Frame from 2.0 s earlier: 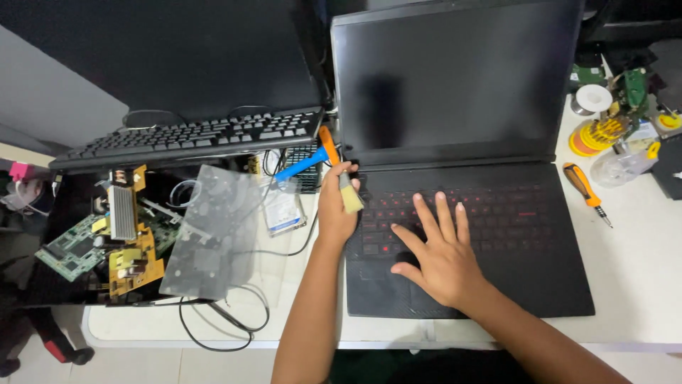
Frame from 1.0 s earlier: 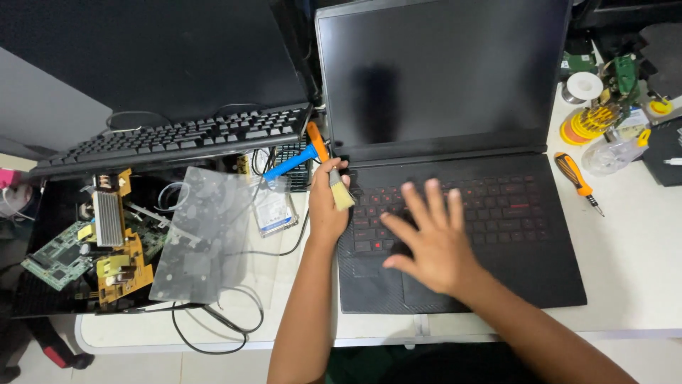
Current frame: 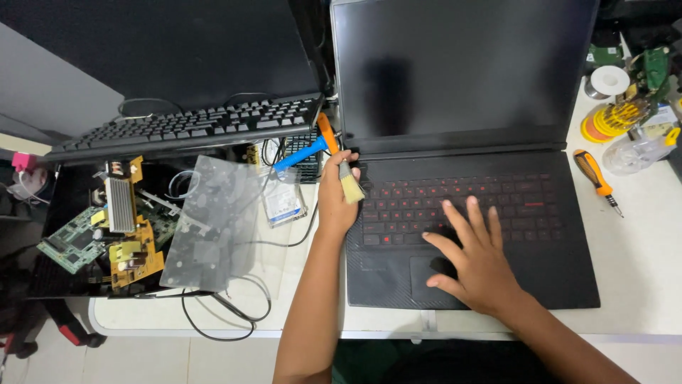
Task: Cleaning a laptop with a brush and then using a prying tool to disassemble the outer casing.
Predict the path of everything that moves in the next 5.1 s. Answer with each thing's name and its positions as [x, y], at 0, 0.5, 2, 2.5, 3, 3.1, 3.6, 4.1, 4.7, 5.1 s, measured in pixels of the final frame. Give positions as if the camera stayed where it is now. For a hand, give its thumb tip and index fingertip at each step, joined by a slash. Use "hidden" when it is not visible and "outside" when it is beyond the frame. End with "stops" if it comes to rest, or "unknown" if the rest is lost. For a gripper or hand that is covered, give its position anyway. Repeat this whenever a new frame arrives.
right hand: [423, 283]/[426, 236] [396, 271]/[396, 224] [380, 263]/[386, 220] [510, 242]/[538, 214] [464, 262]/[480, 219] [420, 279]/[426, 233] [380, 263]/[387, 216] [423, 255]/[437, 214] [382, 260]/[388, 218] [468, 248]/[487, 219]

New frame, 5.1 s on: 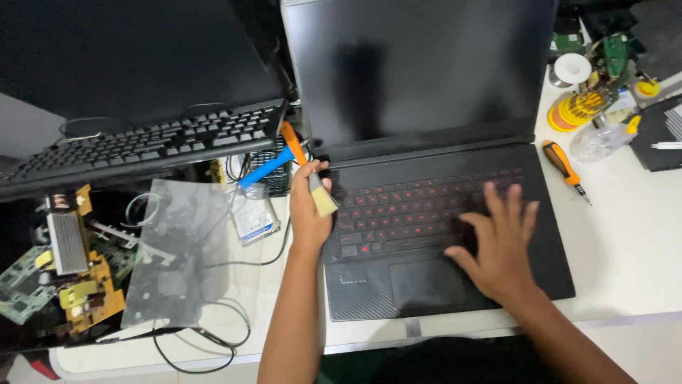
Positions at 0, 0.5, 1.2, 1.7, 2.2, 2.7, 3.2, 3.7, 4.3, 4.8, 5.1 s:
right hand: [447, 250]/[464, 218] [431, 271]/[435, 233] [434, 274]/[435, 242] [433, 276]/[432, 243] [431, 276]/[432, 243] [428, 271]/[429, 229] [391, 264]/[393, 220] [430, 240]/[447, 199] [436, 267]/[446, 230] [375, 271]/[376, 224] [434, 257]/[454, 227]

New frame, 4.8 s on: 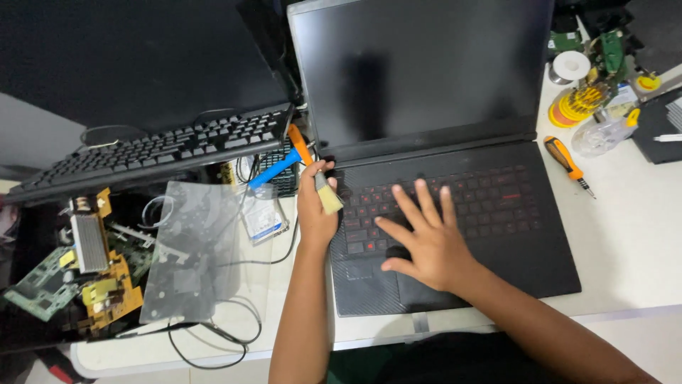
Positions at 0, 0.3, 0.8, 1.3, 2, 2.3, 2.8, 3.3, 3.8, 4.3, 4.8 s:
orange-handled paintbrush: [314, 169] [314, 169] [319, 169] [334, 168] [345, 167] [347, 164] [345, 163] [346, 164] [344, 162] [347, 158] [347, 165]
right hand: [381, 269]/[381, 223] [439, 255]/[458, 224] [457, 231]/[476, 188] [403, 300]/[393, 271] [511, 234]/[529, 212] [500, 244]/[515, 201] [499, 243]/[519, 200] [498, 225]/[512, 191] [500, 217]/[514, 174] [507, 204]/[524, 165] [566, 174]/[560, 162]

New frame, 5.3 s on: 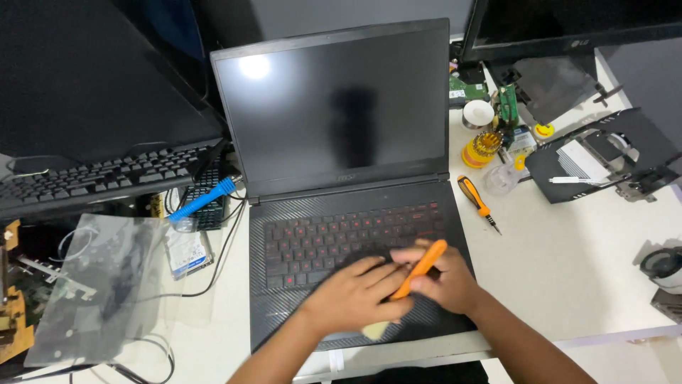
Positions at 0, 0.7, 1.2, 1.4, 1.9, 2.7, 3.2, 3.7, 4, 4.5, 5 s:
orange-handled paintbrush: [405, 288] [336, 250] [542, 265] [532, 257] stops
left hand: [402, 296]/[402, 301] [333, 359]/[316, 290] [299, 347]/[295, 317] [295, 354]/[291, 327] outside/[225, 360] outside/[226, 369] [219, 342]/[211, 304] [214, 263]/[209, 242] [207, 223]/[208, 207] [182, 178]/[143, 128] [236, 227]/[232, 205]
right hand: [407, 279]/[396, 256] [382, 220]/[371, 220] [545, 274]/[530, 235] [500, 289]/[483, 238] [509, 297]/[484, 286] [521, 285]/[497, 265] [517, 224]/[500, 226] [514, 200]/[516, 222] [509, 173]/[491, 188] [492, 140]/[488, 165] [498, 148]/[493, 174]

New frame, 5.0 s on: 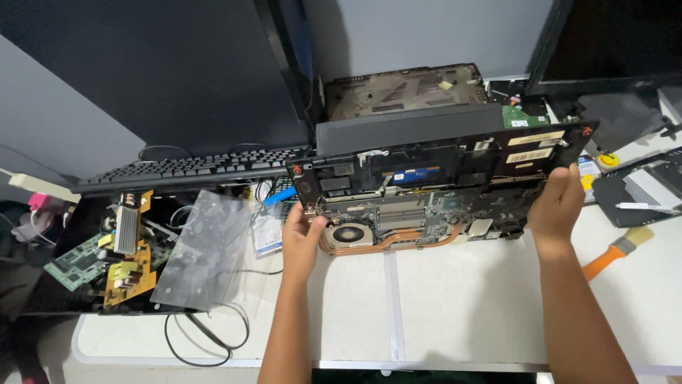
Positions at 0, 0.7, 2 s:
left hand: [322, 216]/[318, 199] [320, 222]/[319, 201] [398, 234]/[386, 214]
right hand: [567, 169]/[560, 194] [574, 180]/[574, 153] [579, 198]/[585, 174]

